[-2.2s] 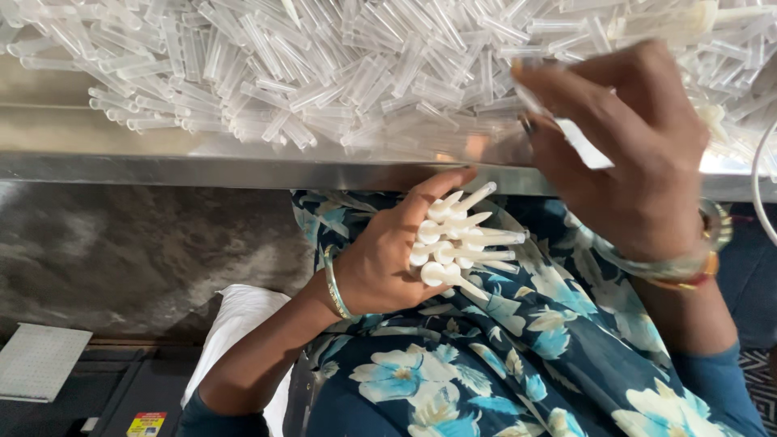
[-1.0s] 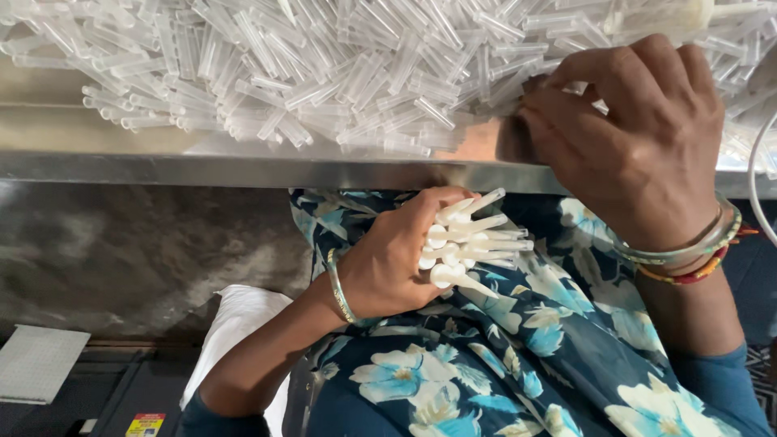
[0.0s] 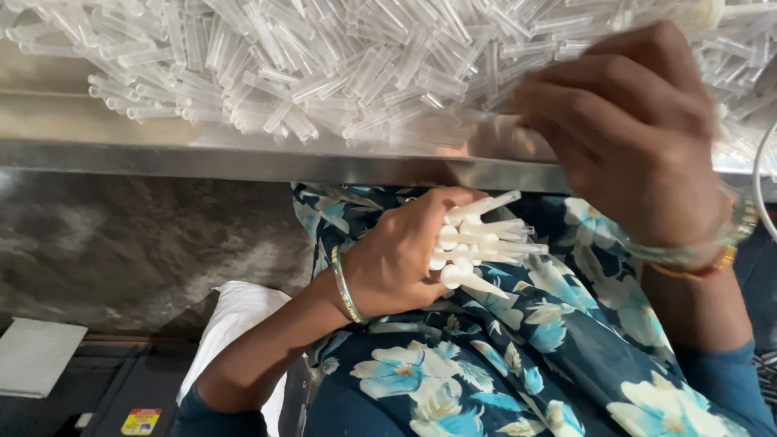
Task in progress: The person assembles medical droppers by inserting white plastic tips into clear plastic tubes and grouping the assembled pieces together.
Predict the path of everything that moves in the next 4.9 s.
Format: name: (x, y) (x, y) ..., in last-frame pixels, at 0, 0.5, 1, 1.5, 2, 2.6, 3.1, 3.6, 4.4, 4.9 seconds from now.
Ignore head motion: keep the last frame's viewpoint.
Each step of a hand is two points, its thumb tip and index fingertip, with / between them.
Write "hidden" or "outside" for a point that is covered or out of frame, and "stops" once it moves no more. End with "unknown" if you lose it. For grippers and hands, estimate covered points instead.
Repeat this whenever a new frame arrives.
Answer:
large bunch of white-tipped droppers: (471, 243) (468, 244) (482, 253) (487, 253) (460, 230) (463, 231) (464, 239) (465, 233) (469, 245) (453, 231)
left hand: (457, 268)/(472, 196) (461, 273)/(476, 195) (459, 265)/(488, 207) (456, 255)/(482, 202) (468, 262)/(461, 184) (465, 263)/(461, 177) (463, 268)/(471, 191) (471, 263)/(463, 185) (486, 273)/(470, 140) (458, 266)/(454, 153)
right hand: (524, 132)/(519, 117) (577, 243)/(567, 222) (524, 305)/(520, 248) (524, 267)/(522, 196) (532, 108)/(522, 96) (544, 272)/(553, 251) (509, 271)/(503, 241) (541, 131)/(533, 109) (494, 270)/(484, 259) (527, 155)/(537, 115)

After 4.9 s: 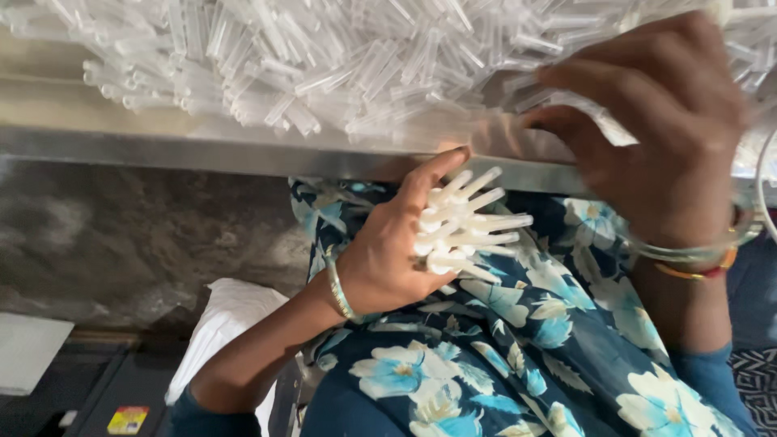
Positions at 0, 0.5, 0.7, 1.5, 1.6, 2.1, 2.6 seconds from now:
large bunch of white-tipped droppers: (456, 228) (452, 223) (454, 222) (457, 219) (456, 219) (464, 219) (473, 221)
clear plastic tube: hidden (530, 244) (519, 277) (496, 260) (496, 259) (497, 255) (503, 259)
left hand: (460, 264)/(459, 150) (461, 266)/(455, 152) (459, 265)/(456, 153) (467, 256)/(448, 142) (466, 255)/(447, 141) (471, 256)/(444, 135) (460, 254)/(453, 135)
right hand: (534, 153)/(546, 112) (550, 237)/(555, 213) (529, 299)/(546, 288) (561, 131)/(572, 114) (552, 98)/(547, 86) (525, 288)/(537, 265) (585, 279)/(576, 259)

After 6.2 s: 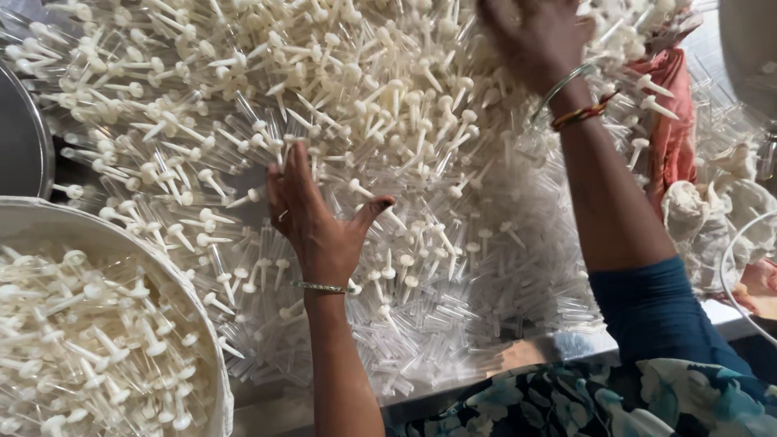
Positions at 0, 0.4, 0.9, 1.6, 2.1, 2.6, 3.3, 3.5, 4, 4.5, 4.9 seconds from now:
loose heap of white-tipped droppers: (407, 85) (369, 119) (436, 185) (455, 236) (455, 236) (456, 233) hidden hidden hidden hidden hidden
left hand: (390, 200)/(288, 146) (397, 196)/(335, 132) (414, 229)/(400, 162) (425, 386)/(385, 310) (448, 363)/(434, 288) (436, 273)/(435, 226) (434, 391)/(447, 376) (445, 387)/(450, 363) (444, 381)/(449, 368) (446, 388)/(450, 366) (465, 385)/(467, 371)

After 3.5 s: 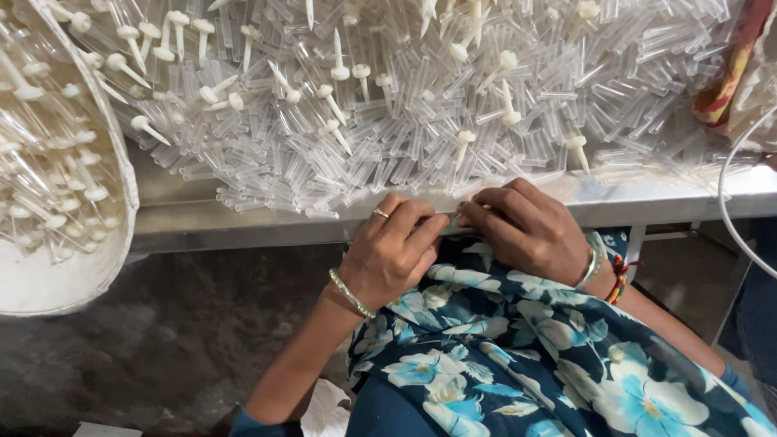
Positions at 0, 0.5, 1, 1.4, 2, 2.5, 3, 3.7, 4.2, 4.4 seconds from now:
small bunch of white-tipped droppers: hidden hidden hidden hidden hidden (564, 144) (512, 124) (428, 91) (421, 109) (434, 116)
white-tipped dropper: (577, 144) (577, 144) (577, 144) (577, 144) (621, 118) (657, 95) (652, 51) (618, 74) (593, 91) (579, 104)
left hand: (430, 243)/(441, 218) (431, 238)/(440, 225) (431, 245)/(442, 224) (453, 245)/(459, 229) (453, 112)/(482, 97) (532, 124)/(565, 101) (542, 124)/(560, 106) (435, 80)/(429, 53) (456, 105)/(444, 66) (469, 112)/(472, 85)
right hand: (484, 226)/(467, 207) (485, 217)/(482, 198) (487, 257)/(461, 236) (485, 248)/(475, 226) (506, 124)/(528, 112) (621, 115)/(636, 94) (634, 80)/(651, 48) (628, 57)/(612, 35) (585, 75)/(583, 50) (520, 119)/(539, 93)

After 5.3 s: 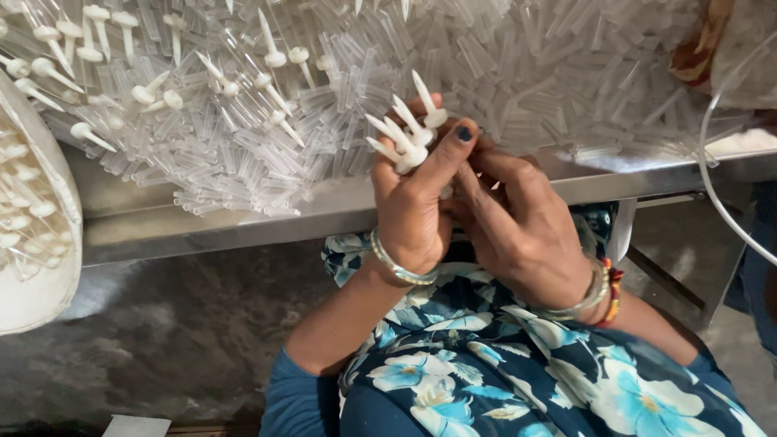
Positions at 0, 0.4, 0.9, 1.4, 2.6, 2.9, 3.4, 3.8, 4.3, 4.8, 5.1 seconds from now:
small bunch of white-tipped droppers: (410, 134) (388, 180) (424, 239) (433, 250) (436, 261) (443, 267) (444, 260) (439, 258) (451, 272) (443, 259) (445, 263)
clear plastic tube: hidden hidden hidden hidden (488, 225) (487, 244) (482, 241) (477, 238) (479, 239) stops
clear plastic tube: hidden hidden hidden hidden hidden hidden hidden (493, 206) (473, 267) (457, 265) hidden
clear plastic tube: hidden hidden hidden hidden hidden hidden hidden hidden hidden (463, 141) (460, 178)
left hand: (459, 133)/(435, 95) (423, 188)/(417, 150) (460, 251)/(458, 221) (467, 266)/(466, 238) (474, 272)/(467, 251) (473, 284)/(471, 227) (475, 278)/(464, 210) (472, 273)/(459, 208) (471, 285)/(464, 202) (476, 277)/(454, 202) (473, 280)/(453, 203)
right hand: (471, 206)/(461, 162) (630, 56)/(617, 15) (470, 114)/(458, 93) (484, 143)/(492, 114) (526, 237)/(510, 214) (531, 242)/(547, 215) (503, 212)/(507, 191) (521, 205)/(520, 200) (496, 275)/(505, 240) (484, 148)/(461, 129) (494, 196)/(485, 185)

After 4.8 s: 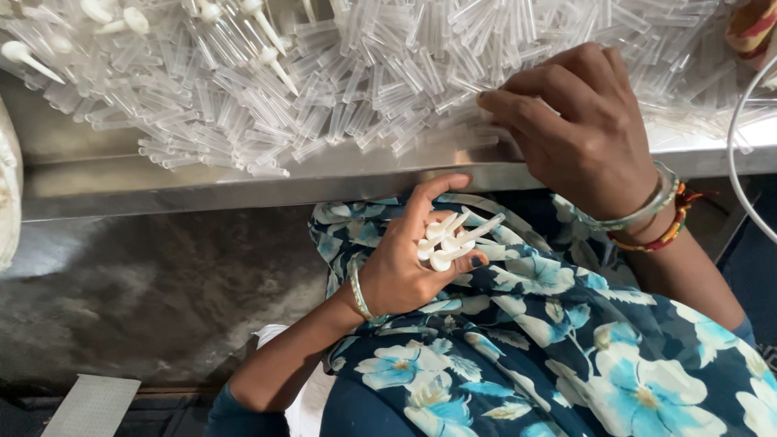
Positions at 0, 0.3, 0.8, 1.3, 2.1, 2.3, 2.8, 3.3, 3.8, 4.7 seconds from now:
small bunch of white-tipped droppers: (447, 243) (448, 247) (465, 267) (447, 244) (459, 260) (451, 246) (443, 241) (451, 243) (438, 235) (458, 245)
clear plastic tube: (486, 112) (481, 155) (475, 245) (459, 219) (461, 220) (462, 220) (454, 216) (465, 220) hidden hidden
clear plastic tube: hidden hidden hidden hidden hidden hidden (485, 241) (469, 254) (459, 242) hidden
left hand: (481, 264)/(463, 181) (478, 267)/(462, 182) (459, 282)/(477, 181) (473, 261)/(456, 164) (467, 274)/(466, 173) (474, 262)/(455, 167) (459, 260)/(447, 161) (467, 260)/(454, 164) (466, 253)/(448, 179) (451, 266)/(451, 168)
right hand: (507, 122)/(487, 97) (516, 178)/(509, 165) (502, 251)/(494, 235) (500, 121)/(502, 101) (502, 235)/(499, 229) (486, 124)/(482, 92) (524, 249)/(516, 233) (466, 273)/(476, 244) (469, 136)/(470, 114) (483, 255)/(488, 237)

